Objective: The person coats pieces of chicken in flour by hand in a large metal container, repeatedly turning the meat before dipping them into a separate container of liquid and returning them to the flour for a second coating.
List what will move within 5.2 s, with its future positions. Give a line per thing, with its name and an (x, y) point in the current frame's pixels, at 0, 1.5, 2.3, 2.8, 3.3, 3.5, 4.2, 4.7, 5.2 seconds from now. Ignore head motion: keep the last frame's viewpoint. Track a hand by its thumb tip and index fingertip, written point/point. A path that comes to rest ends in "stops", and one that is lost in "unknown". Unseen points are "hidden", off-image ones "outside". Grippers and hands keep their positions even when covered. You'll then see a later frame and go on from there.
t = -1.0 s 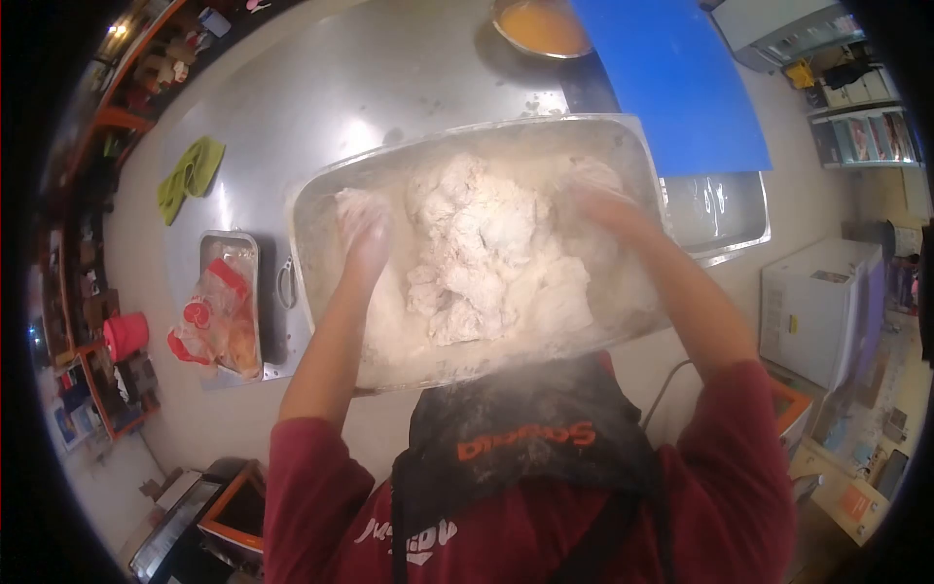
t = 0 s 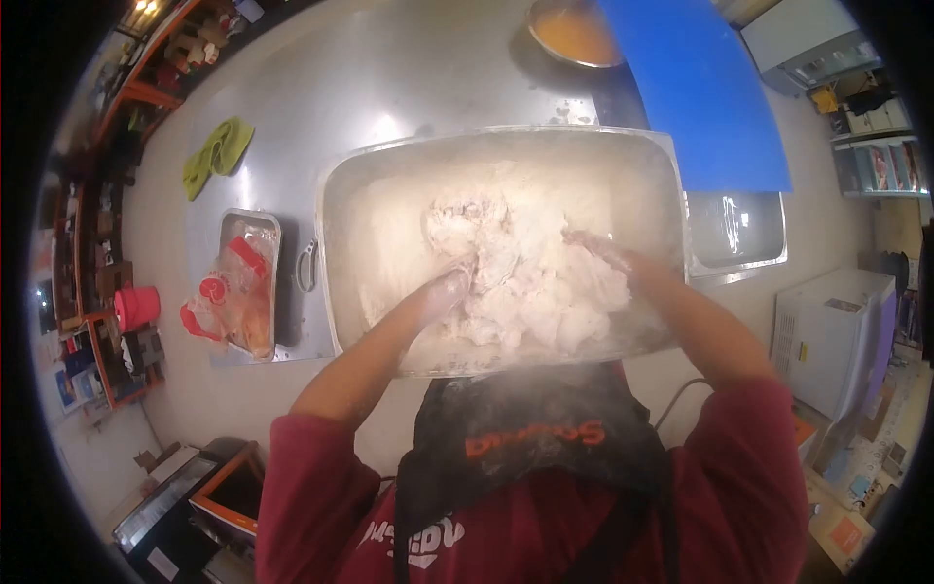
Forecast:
large metal container of flour: (501, 248) (501, 248) (501, 248) (507, 242) (515, 372) (541, 484) (649, 533) (650, 555) (649, 553)
pile of flour-coated chicken pieces: (504, 277) (494, 231) (502, 281) (476, 269) (555, 437) (585, 536) (672, 556) (666, 579) (679, 578)
left hand: (485, 256)/(505, 256) (411, 220)/(415, 207) (391, 276)/(399, 259) (342, 303)/(341, 296) (469, 516)/(452, 509) (573, 579)/outside (726, 523)/(724, 523) (717, 551)/(717, 550) (663, 567)/(657, 566)
right hand: (564, 237)/(553, 250) (598, 176)/(596, 194) (624, 241)/(612, 213) (663, 260)/(662, 248) (639, 268)/(624, 252) (579, 419)/(559, 415) (598, 576)/(594, 575) outside outside/(683, 582)

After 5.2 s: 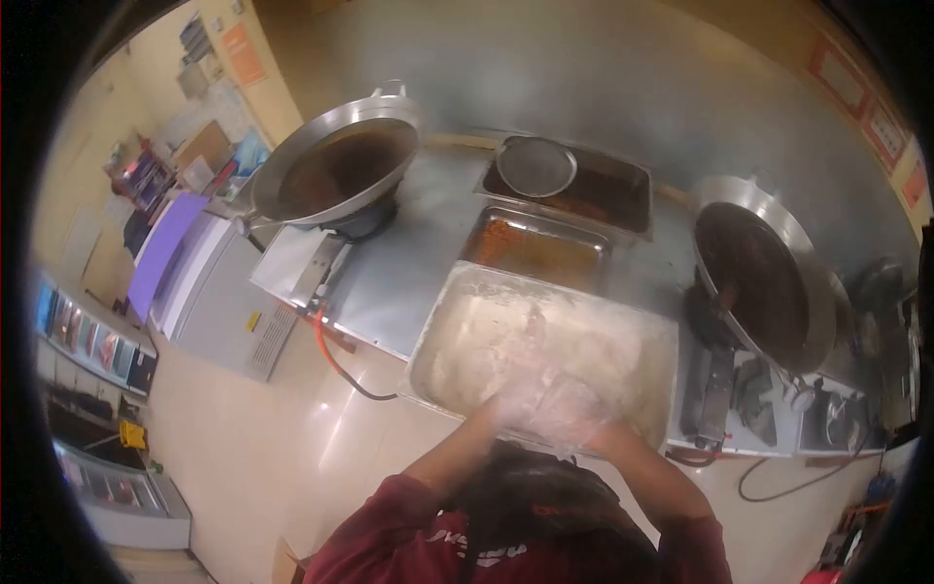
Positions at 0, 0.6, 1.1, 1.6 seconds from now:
pile of flour-coated chicken pieces: (534, 374) (527, 376) (541, 381) (552, 380)
left hand: (546, 384)/(554, 378) (515, 336)/(514, 326) (529, 352)/(533, 336) (539, 378)/(541, 361)
right hand: (530, 409)/(533, 404) (527, 416)/(526, 412) (588, 358)/(589, 356) (560, 396)/(562, 385)

